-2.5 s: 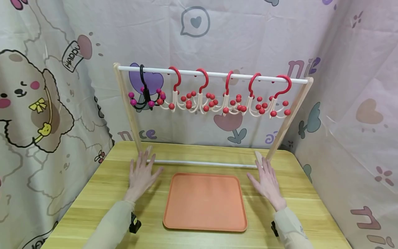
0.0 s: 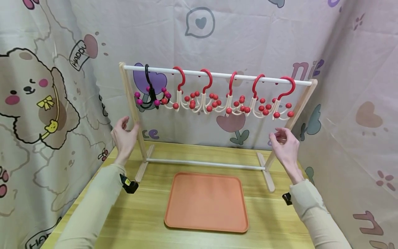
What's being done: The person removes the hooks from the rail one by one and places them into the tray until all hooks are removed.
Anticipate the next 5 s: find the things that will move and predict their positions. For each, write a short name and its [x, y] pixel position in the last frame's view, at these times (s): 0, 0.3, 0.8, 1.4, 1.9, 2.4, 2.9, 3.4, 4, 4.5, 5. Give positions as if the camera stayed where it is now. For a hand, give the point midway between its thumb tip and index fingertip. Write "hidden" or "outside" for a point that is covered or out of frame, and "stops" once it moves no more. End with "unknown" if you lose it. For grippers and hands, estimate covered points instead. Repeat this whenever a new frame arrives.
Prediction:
red and cream multi-prong hook: [277, 103] [277, 103] [277, 103] [277, 103] [277, 103] [277, 103] [277, 102] [278, 103] [279, 102] [283, 100] [286, 99]
left hand: [127, 120] [126, 115] [126, 112] stops
right hand: [272, 132] [278, 128] [284, 119] [287, 106] [289, 98] [290, 93] [286, 92] [285, 92] [287, 89] [291, 86] [296, 85]

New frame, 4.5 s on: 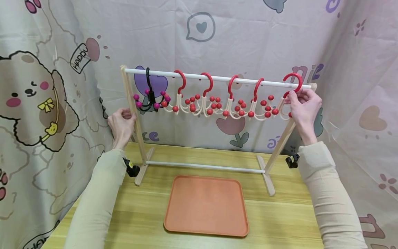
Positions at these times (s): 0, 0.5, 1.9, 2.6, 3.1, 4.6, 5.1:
red and cream multi-prong hook: [282, 103] [285, 102] [287, 126] [260, 148] [239, 156] [194, 179] [189, 182]
right hand: [290, 89] [296, 89] [298, 118] [267, 145] [244, 153] [195, 174] [189, 176]

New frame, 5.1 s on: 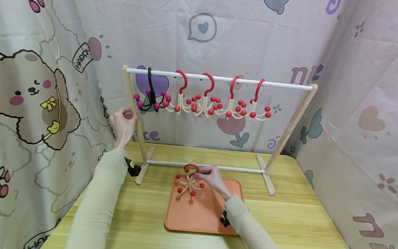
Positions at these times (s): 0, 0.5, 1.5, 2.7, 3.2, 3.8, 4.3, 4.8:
right hand: [190, 176] [187, 177] [187, 177] [193, 170] [204, 153] [224, 132] [239, 120] [256, 101]

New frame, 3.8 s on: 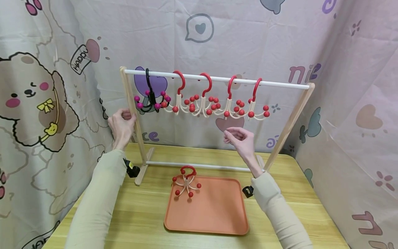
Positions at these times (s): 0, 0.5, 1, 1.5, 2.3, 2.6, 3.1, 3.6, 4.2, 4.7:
red and cream multi-prong hook: [252, 106] [252, 106] [252, 106] [253, 105] [257, 104] [259, 103] [264, 101] [268, 103] [269, 112] [259, 131]
right hand: [222, 132] [237, 119] [254, 101] [252, 90] [255, 91] [258, 89] [268, 87] [278, 90] [281, 102] [268, 123]

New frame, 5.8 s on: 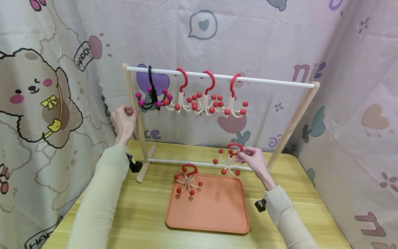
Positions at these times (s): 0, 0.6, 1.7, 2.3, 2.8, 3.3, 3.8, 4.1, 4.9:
red and cream multi-prong hook: [228, 161] [218, 173] [211, 183] stops
right hand: [235, 154] [223, 167] [215, 177] [214, 177] [214, 177] [214, 177] [215, 172] [217, 169] [230, 144]

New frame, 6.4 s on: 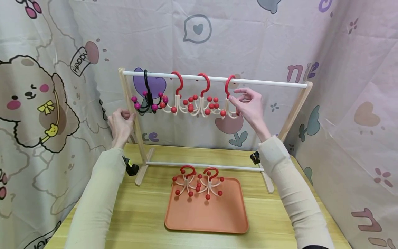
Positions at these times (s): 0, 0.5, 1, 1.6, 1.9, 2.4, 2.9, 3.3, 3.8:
red and cream multi-prong hook: [227, 104] [228, 103] [229, 103] [235, 102] [237, 101] [242, 99] [243, 103] [244, 113] [243, 130]
right hand: [228, 94] [223, 90] [225, 90] [233, 89] [236, 87] [245, 86] [250, 93] [251, 104] [250, 122]

